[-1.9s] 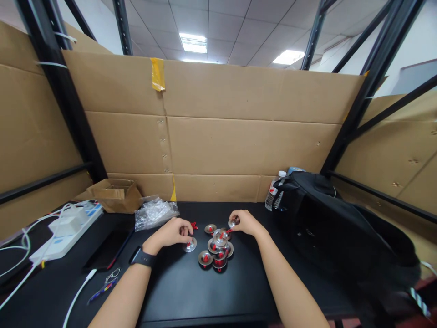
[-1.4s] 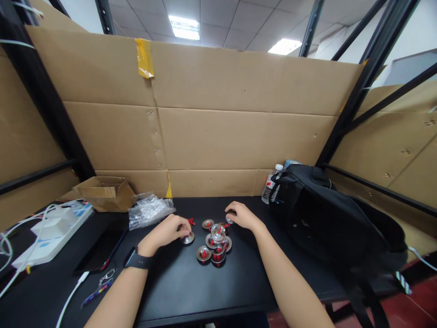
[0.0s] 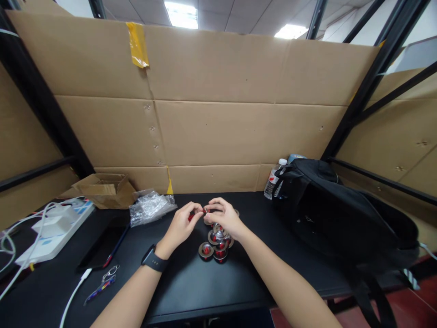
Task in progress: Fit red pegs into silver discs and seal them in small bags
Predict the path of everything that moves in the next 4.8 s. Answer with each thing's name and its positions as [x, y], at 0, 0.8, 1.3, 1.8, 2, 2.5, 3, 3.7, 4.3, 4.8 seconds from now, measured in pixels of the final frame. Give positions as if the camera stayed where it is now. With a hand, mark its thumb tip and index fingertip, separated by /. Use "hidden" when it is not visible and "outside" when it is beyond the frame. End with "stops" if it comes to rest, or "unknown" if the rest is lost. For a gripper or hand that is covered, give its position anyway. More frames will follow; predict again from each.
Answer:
silver disc: [208, 217] [232, 214] [233, 213] [237, 212] hidden hidden hidden hidden hidden hidden
silver disc: hidden hidden [208, 224] [210, 214] [211, 216] [234, 213] [232, 218] hidden hidden hidden
silver disc: [219, 231] [219, 231] [219, 231] [219, 231] [219, 231] [219, 231] [219, 231] [210, 216] [223, 205] [233, 214]
left hand: [200, 212]/[201, 214] [201, 226]/[217, 222] [207, 224]/[207, 230] [206, 216]/[208, 217] [206, 217]/[209, 217] [187, 218]/[188, 218] [195, 218]/[196, 219] [205, 218]/[206, 216] [188, 216]/[187, 220] [189, 222]/[188, 224]
right hand: [207, 215]/[211, 205] [235, 220]/[231, 212] [234, 219]/[230, 210] [207, 227]/[205, 210] [210, 228]/[206, 210] [235, 219]/[233, 210] [230, 228]/[226, 224] [210, 220]/[211, 218] [220, 214]/[224, 207] [233, 220]/[231, 211]

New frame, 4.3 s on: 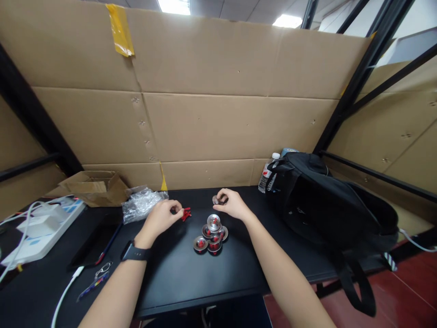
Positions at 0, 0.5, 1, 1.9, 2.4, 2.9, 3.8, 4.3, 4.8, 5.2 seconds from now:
silver disc: [217, 200] [227, 208] [228, 207] [229, 207] hidden hidden hidden hidden hidden hidden
silver disc: [214, 222] [214, 222] [211, 218] [201, 214] [227, 203] [228, 209] [228, 209] [228, 209] hidden hidden
silver disc: hidden hidden hidden hidden [213, 225] [213, 225] [203, 215] [200, 211] [221, 200] [228, 207]
left hand: [182, 211]/[181, 215] [183, 217]/[182, 219] [194, 218]/[194, 219] [198, 216]/[198, 215] [180, 214]/[181, 214] [186, 211]/[187, 212] [203, 217]/[206, 215] [199, 212]/[201, 212] [186, 209]/[185, 212] [184, 211]/[182, 215]
right hand: [214, 209]/[218, 201] [228, 214]/[225, 205] [211, 216]/[211, 217] [200, 221]/[203, 211] [229, 209]/[227, 200] [223, 224]/[217, 216] [207, 209]/[207, 209] [198, 221]/[197, 204] [222, 208]/[216, 195] [228, 213]/[225, 206]

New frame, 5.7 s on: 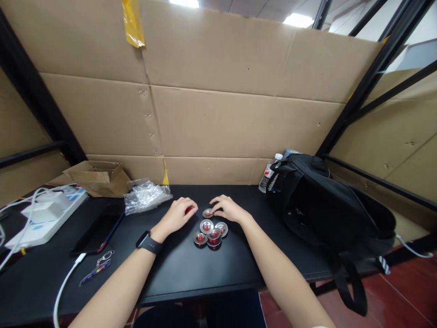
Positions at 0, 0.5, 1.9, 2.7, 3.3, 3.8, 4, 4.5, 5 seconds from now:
silver disc: [208, 213] [203, 212] [229, 203] hidden hidden hidden hidden hidden hidden
silver disc: [206, 227] [206, 227] [207, 221] [199, 207] [214, 200] [228, 204] [228, 203] [225, 204] hidden
silver disc: [200, 239] [200, 239] [200, 239] [200, 239] [200, 239] [200, 239] [201, 239] [199, 232] [205, 206]
left hand: [197, 208]/[197, 212] [202, 211]/[205, 211] [208, 221]/[207, 223] [198, 204]/[199, 206] [197, 201]/[198, 202] [201, 231]/[202, 229] [205, 240]/[205, 241] [202, 229]/[197, 231] [199, 207]/[201, 206]
right hand: [213, 214]/[209, 215] [205, 210]/[203, 208] [226, 198]/[224, 194] [208, 212]/[207, 201] [209, 207]/[207, 195] [227, 211]/[225, 203] [228, 212]/[226, 203] [217, 211]/[214, 202] [202, 217]/[203, 201]

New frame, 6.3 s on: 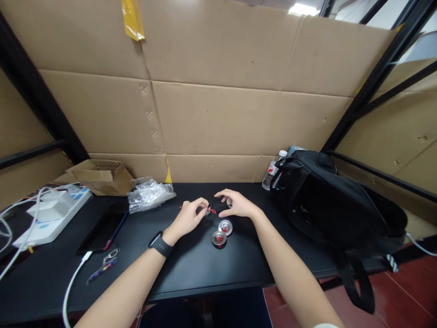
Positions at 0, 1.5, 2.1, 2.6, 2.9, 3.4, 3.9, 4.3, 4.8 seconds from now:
silver disc: [207, 210] [232, 200] hidden hidden hidden hidden hidden hidden hidden
silver disc: [218, 239] [219, 245] [211, 206] [233, 193] [232, 201] [231, 202] [231, 202] hidden hidden
silver disc: [225, 227] [225, 227] [225, 227] [225, 227] [225, 227] [218, 222] [216, 219] [217, 211] [218, 201]
left hand: [207, 209]/[210, 209] [223, 246]/[225, 244] [209, 207]/[208, 208] [194, 203]/[194, 202] [211, 217]/[215, 215] [219, 224]/[220, 228] [215, 221]/[217, 224] [215, 216]/[217, 218] [204, 204]/[205, 203]
right hand: [220, 217]/[215, 198] [232, 207]/[229, 195] [210, 221]/[205, 198] [229, 201]/[230, 191] [229, 208]/[229, 198] [227, 202]/[225, 190] [224, 210]/[219, 196] [222, 219]/[214, 203] [212, 214]/[211, 199]

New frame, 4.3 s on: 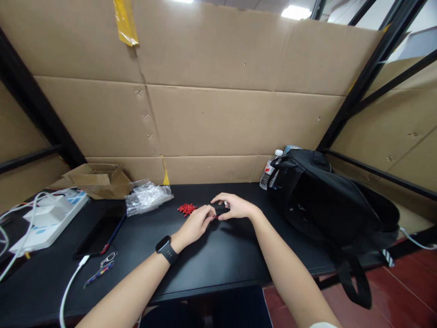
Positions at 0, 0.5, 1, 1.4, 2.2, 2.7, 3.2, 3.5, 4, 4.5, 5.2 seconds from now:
silver disc: [214, 211] [215, 202] [230, 201] [229, 202] [229, 199] [229, 199] [229, 200] [229, 200] [228, 199] [229, 199] [221, 193]
pile of red pegs: [186, 210] [186, 210] [186, 210] [188, 210] [189, 211] [196, 212] stops
red peg: hidden hidden hidden hidden hidden hidden hidden hidden hidden [202, 221] [202, 206]
left hand: [212, 216]/[214, 218] [202, 205]/[202, 204] [191, 209]/[192, 207] [200, 216]/[201, 218] [189, 211]/[196, 203] [199, 214]/[202, 199] [196, 221]/[188, 202] [195, 221]/[189, 202] [198, 219]/[198, 215] [198, 221]/[198, 221] [203, 208]/[203, 207]
right hand: [219, 220]/[211, 203] [209, 214]/[208, 199] [229, 207]/[227, 197] [229, 211]/[225, 199] [230, 206]/[225, 196] [228, 208]/[225, 193] [228, 215]/[230, 194] [228, 215]/[230, 195] [227, 210]/[227, 194] [228, 205]/[227, 198] [220, 200]/[217, 191]

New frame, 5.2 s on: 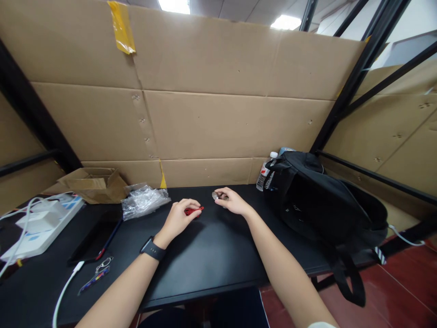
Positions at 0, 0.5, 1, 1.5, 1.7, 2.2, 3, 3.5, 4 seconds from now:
silver disc: [218, 195] [199, 202] [198, 203] [198, 202] [198, 202] [199, 205] [199, 211] [213, 224] [215, 224]
red peg: [199, 209] [194, 205] [193, 204] hidden hidden hidden hidden [213, 223] [215, 223]
left hand: [200, 211]/[200, 209] [197, 204]/[198, 206] [197, 203]/[198, 205] [196, 204]/[197, 205] [194, 205]/[196, 204] [195, 206]/[197, 204] [203, 214]/[204, 205] [192, 217]/[196, 213] [197, 216]/[197, 218]
right hand: [217, 202]/[214, 194] [199, 211]/[198, 196] [198, 213]/[199, 198] [198, 212]/[201, 198] [198, 212]/[202, 201] [199, 206]/[202, 206] [205, 207]/[205, 208] [217, 220]/[217, 222] [227, 206]/[224, 198]

